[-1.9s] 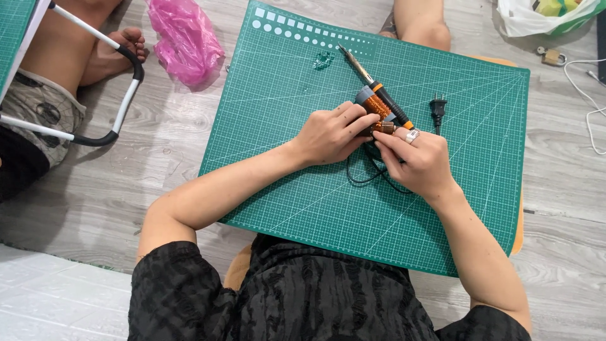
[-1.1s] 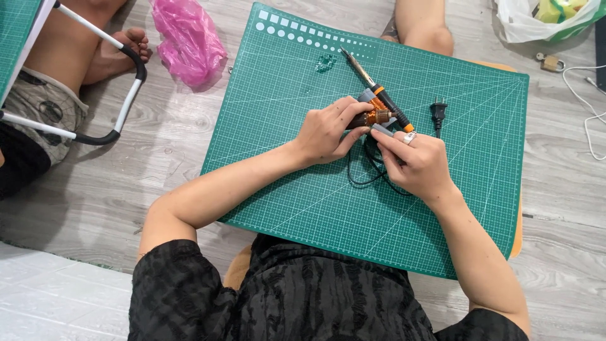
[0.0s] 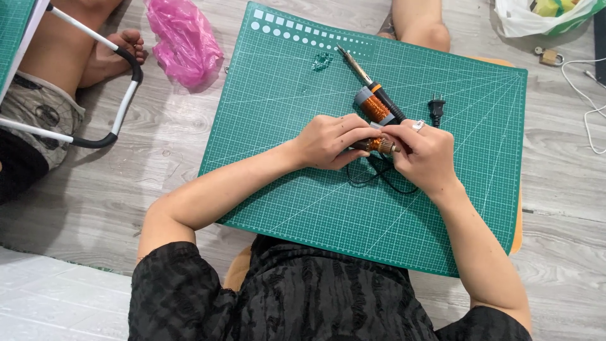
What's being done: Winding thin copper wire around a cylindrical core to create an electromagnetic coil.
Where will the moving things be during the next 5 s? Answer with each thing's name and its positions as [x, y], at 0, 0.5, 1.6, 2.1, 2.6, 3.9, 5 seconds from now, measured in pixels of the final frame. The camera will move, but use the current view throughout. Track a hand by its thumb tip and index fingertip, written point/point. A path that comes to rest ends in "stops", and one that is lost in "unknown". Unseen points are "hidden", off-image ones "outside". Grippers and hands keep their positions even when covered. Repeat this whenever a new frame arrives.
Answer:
brown-handled tool wrapped in copper wire: [372, 144] [364, 114] [375, 150] [368, 135] [370, 126] [373, 141] [374, 150]
left hand: [367, 150]/[379, 131] [365, 121]/[369, 98] [371, 155]/[381, 135] [370, 140]/[375, 119] [367, 133]/[369, 113] [368, 149]/[380, 129] [369, 153]/[383, 132]
right hand: [393, 134]/[382, 131] [383, 132]/[377, 138] [388, 130]/[389, 133] [382, 133]/[382, 135] [380, 135]/[378, 137] [393, 136]/[377, 133] [387, 129]/[389, 133]

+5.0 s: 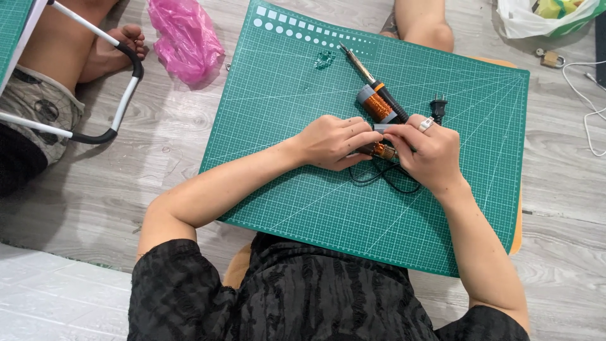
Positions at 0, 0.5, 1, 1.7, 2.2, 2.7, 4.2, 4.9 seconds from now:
brown-handled tool wrapped in copper wire: [376, 150] [373, 137] [370, 117] [367, 117] [374, 151] [376, 149] [375, 134] [367, 115]
left hand: [371, 153]/[386, 131] [371, 140]/[382, 120] [367, 125]/[371, 105] [366, 125]/[371, 105] [370, 157]/[385, 138] [371, 155]/[384, 136] [373, 140]/[379, 121] [367, 124]/[371, 104]
right hand: [389, 128]/[391, 133] [382, 134]/[386, 137] [385, 136]/[374, 131] [387, 137]/[373, 134] [388, 132]/[379, 130] [387, 133]/[383, 132] [381, 132]/[385, 137] [381, 135]/[377, 137]

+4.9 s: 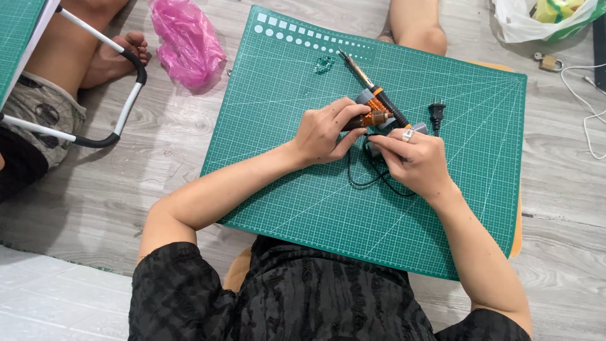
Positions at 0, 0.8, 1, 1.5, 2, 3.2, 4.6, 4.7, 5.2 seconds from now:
brown-handled tool wrapped in copper wire: [365, 119] [374, 156] [373, 149] [373, 128] [367, 118] [377, 154] [374, 156] [374, 161] [374, 162]
left hand: [365, 127]/[369, 109] [371, 161]/[379, 146] [371, 154]/[379, 135] [369, 135]/[375, 117] [369, 126]/[372, 98] [372, 161]/[382, 140] [371, 162]/[381, 145] [370, 167]/[381, 153] [369, 168]/[382, 155]
right hand: [379, 139]/[376, 141] [383, 136]/[389, 138] [384, 135]/[388, 137] [381, 136]/[378, 137] [389, 139]/[376, 138] [389, 131]/[392, 135] [388, 132]/[388, 137] [386, 134]/[387, 137] [393, 131]/[386, 132]

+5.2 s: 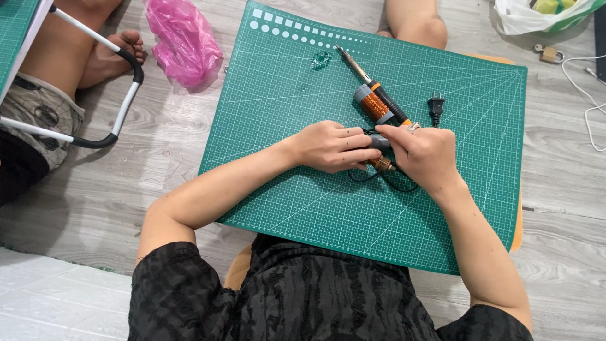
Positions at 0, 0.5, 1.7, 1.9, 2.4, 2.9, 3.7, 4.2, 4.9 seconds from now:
brown-handled tool wrapped in copper wire: [372, 159] [373, 159] [370, 119] [368, 119] [368, 126] [369, 129] [377, 155] [374, 126] [371, 135]
left hand: [367, 165]/[380, 151] [368, 166]/[380, 153] [369, 127]/[371, 106] [368, 126]/[369, 105] [367, 133]/[372, 112] [365, 135]/[372, 115] [372, 160]/[382, 144] [372, 133]/[377, 111] [368, 142]/[378, 121]
right hand: [391, 127]/[384, 128] [393, 125]/[384, 126] [388, 133]/[377, 129] [388, 135]/[375, 129] [392, 134]/[384, 138] [388, 132]/[388, 143] [392, 123]/[393, 125] [379, 131]/[380, 133] [396, 132]/[386, 141]

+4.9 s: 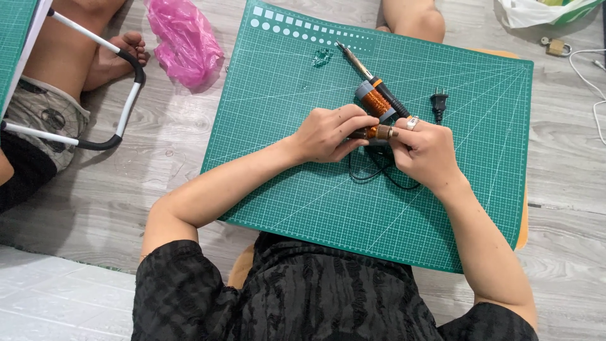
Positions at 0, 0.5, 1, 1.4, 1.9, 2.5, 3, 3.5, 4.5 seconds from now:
brown-handled tool wrapped in copper wire: [370, 133] [367, 124] [373, 151] [371, 132] [365, 110] [374, 145] [370, 128] [367, 116] [373, 146]
slim gray tube with copper winding: [390, 141] [389, 139] [390, 133] stops
left hand: [367, 140]/[377, 118] [365, 135]/[375, 108] [369, 158]/[380, 139] [371, 141]/[377, 115] [365, 119]/[370, 97] [369, 151]/[382, 132] [371, 134]/[376, 112] [366, 124]/[366, 105] [370, 153]/[378, 133]
right hand: [396, 129]/[386, 139] [389, 134]/[378, 140] [388, 126]/[392, 129] [382, 132]/[385, 135] [386, 132]/[377, 131] [391, 119]/[390, 122] [382, 125]/[384, 130] [379, 132]/[375, 132] [387, 124]/[389, 128]

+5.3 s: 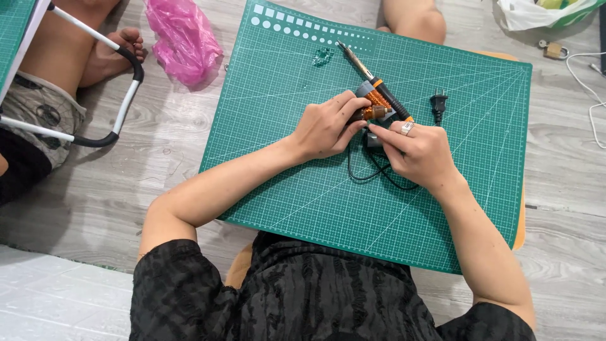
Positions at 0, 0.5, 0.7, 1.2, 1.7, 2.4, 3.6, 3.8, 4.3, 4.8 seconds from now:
brown-handled tool wrapped in copper wire: [366, 114] [370, 139] [374, 152] [371, 147] [370, 140] [372, 129] [366, 119] [365, 118] [367, 133] [373, 149]
left hand: [365, 120]/[369, 102] [365, 144]/[376, 125] [370, 157]/[384, 140] [371, 154]/[375, 135] [371, 144]/[376, 125] [370, 136]/[379, 114] [364, 126]/[366, 106] [363, 126]/[365, 106] [363, 140]/[373, 118] [368, 156]/[379, 136]
right hand: [383, 131]/[376, 132] [390, 131]/[384, 131] [383, 134]/[383, 134] [381, 130]/[386, 135] [379, 129]/[385, 132] [378, 131]/[381, 134] [384, 134]/[372, 133] [387, 135]/[371, 135] [391, 135]/[382, 144] [389, 135]/[384, 127]

